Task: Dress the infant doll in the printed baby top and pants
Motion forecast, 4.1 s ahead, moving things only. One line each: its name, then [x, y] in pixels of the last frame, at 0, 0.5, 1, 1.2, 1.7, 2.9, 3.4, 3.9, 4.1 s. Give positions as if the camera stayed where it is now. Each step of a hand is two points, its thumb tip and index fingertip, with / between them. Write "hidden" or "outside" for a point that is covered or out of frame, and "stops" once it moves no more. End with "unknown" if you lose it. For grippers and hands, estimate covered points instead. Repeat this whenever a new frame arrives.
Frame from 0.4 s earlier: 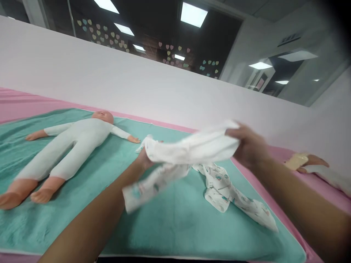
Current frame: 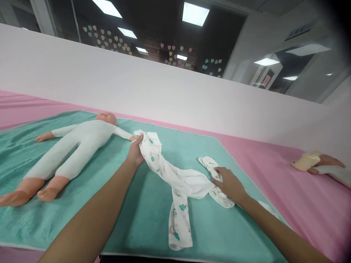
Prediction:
teal-printed baby top: [173, 179] [166, 175] [174, 147] [168, 155] [165, 217] [156, 221] [169, 174] [166, 178] [165, 174]
left hand: [144, 135]/[148, 136] [145, 136]/[150, 134] [147, 138]/[149, 134] [141, 137]/[140, 135] [171, 184]/[169, 180] [161, 187]/[143, 180] [154, 143]/[157, 142] [162, 160]/[165, 155] [153, 162]/[156, 156]
right hand: [215, 179]/[215, 171] [179, 169]/[179, 162] [184, 119]/[183, 122] [172, 148]/[167, 152] [178, 183]/[173, 177] [227, 177]/[212, 170] [190, 148]/[189, 148] [171, 156]/[170, 149] [163, 167]/[162, 157]

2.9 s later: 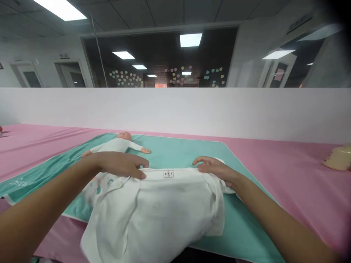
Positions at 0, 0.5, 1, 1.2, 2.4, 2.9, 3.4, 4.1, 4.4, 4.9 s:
infant doll: [116, 145] [116, 145] [116, 145] [116, 145] [114, 148] [172, 157] [178, 165] [179, 168] [182, 169] [179, 167]
teal-printed baby top: [159, 212] [177, 179] [175, 184] [174, 180] [179, 183] [179, 183] [179, 183] [170, 181] [165, 178] [165, 177]
left hand: [146, 171]/[137, 169] [157, 150]/[160, 149] [165, 164]/[168, 160] [156, 165]/[160, 161] [106, 150]/[110, 148] [163, 160]/[164, 155] [161, 155]/[162, 158] [148, 154]/[147, 156] [146, 148]/[146, 151] [151, 148]/[152, 151]
right hand: [199, 167]/[193, 165] [188, 152]/[188, 153] [171, 160]/[171, 155] [164, 169]/[165, 161] unknown

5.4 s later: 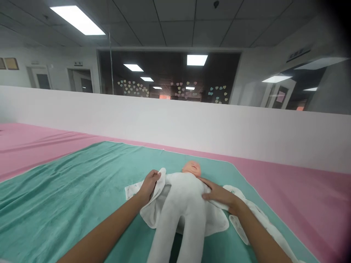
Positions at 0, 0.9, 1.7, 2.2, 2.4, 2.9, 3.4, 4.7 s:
infant doll: [184, 197] [180, 197] [188, 200] [176, 196] [173, 195] [177, 198] [177, 197] [179, 201]
teal-printed baby top: [159, 201] [184, 204] [195, 209] [193, 207] [191, 206] [193, 207] [198, 199] [182, 193]
left hand: [162, 173]/[160, 178] [174, 204]/[171, 190] [195, 186]/[196, 181] [195, 177]/[201, 173] [188, 171]/[195, 170] [199, 186]/[201, 177] [204, 183]/[205, 181] [188, 170]/[185, 171]

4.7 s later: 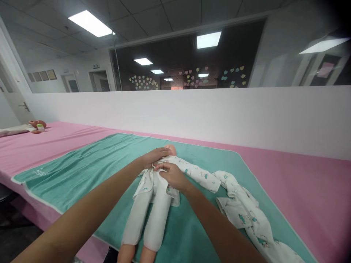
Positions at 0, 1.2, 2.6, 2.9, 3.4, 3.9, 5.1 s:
infant doll: [159, 178] hidden [176, 167] stops
teal-printed baby top: [170, 174] hidden [176, 164] stops
teal-printed baby pants: [250, 216] [250, 216] [192, 154] [199, 207] hidden outside outside

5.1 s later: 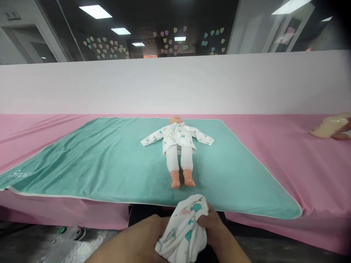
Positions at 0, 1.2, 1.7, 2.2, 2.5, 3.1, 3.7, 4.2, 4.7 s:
teal-printed baby pants: [184, 230] hidden hidden [175, 186] [181, 185] [183, 196] [184, 186] [177, 181] [176, 176]

